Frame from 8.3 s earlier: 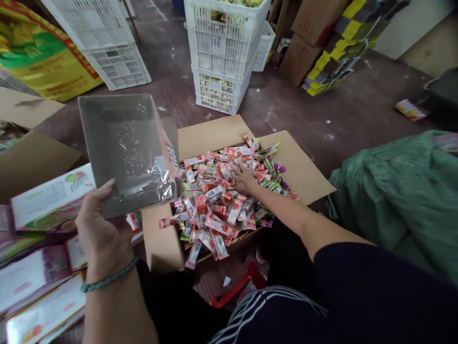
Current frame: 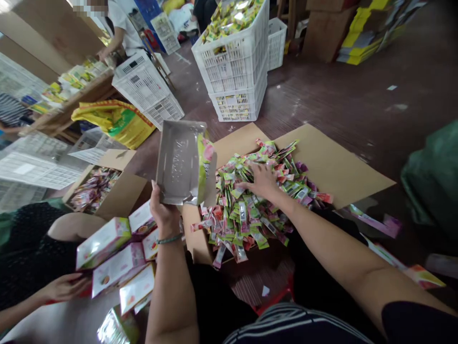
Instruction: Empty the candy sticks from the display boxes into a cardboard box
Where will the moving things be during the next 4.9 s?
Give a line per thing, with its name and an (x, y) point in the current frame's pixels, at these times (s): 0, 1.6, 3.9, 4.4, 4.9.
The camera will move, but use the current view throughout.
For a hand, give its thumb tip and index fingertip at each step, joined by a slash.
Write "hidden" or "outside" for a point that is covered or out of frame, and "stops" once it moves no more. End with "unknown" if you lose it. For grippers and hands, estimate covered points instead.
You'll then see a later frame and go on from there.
heap of green and pink candy sticks: (250, 201) (279, 247) (250, 190) (246, 190) (256, 186)
left hand: (156, 184)/(161, 178) (242, 237)/(219, 213) (214, 188)/(199, 176) (223, 185)/(219, 178) (260, 192)/(248, 174)
right hand: (242, 182)/(249, 169) outside (228, 160)/(232, 154) (227, 176)/(230, 167) (277, 148)/(277, 149)

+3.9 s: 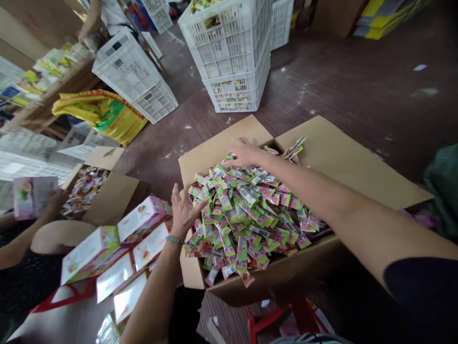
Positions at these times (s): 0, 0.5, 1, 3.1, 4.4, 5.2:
large brown cardboard box: (258, 215) (258, 215) (258, 215) (257, 235) (238, 214) (243, 210)
heap of green and pink candy sticks: (247, 215) (243, 211) (249, 206) (246, 199) stops
left hand: (206, 198)/(190, 183) (218, 191)/(213, 182) (260, 203)/(247, 180) (114, 322)/(149, 275) (268, 225)/(270, 212) (248, 224)/(233, 196)
right hand: (222, 164)/(228, 156) (222, 181)/(225, 170) (281, 149)/(280, 149) (391, 222)/(340, 187) outside/(408, 205) (282, 203)/(303, 174)

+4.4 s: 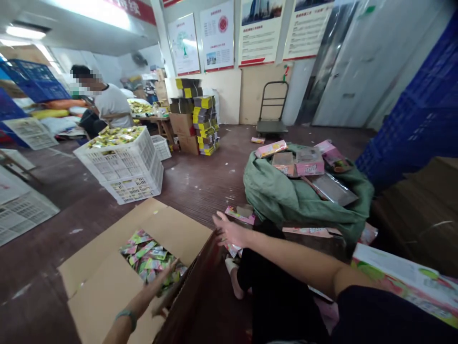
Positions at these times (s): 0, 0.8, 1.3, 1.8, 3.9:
large brown cardboard box: (147, 277) (156, 278) (157, 274) (156, 274) (174, 282)
left hand: (168, 266)/(177, 264) (160, 287)/(143, 268) (165, 306)/(151, 324) (162, 288)/(147, 291) (161, 310)/(145, 301)
right hand: (210, 222)/(215, 217) (178, 248)/(185, 225) (190, 238)/(198, 241) (156, 241)/(168, 242) (168, 247)/(163, 245)

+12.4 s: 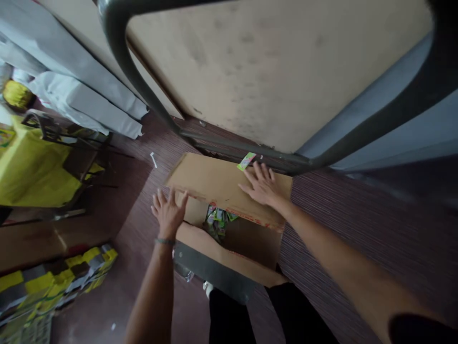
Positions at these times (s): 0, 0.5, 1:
single green and pink candy stick: (247, 161) (248, 155) (249, 148)
left hand: (183, 193)/(168, 186) (214, 207)/(198, 202) (218, 205)/(201, 199)

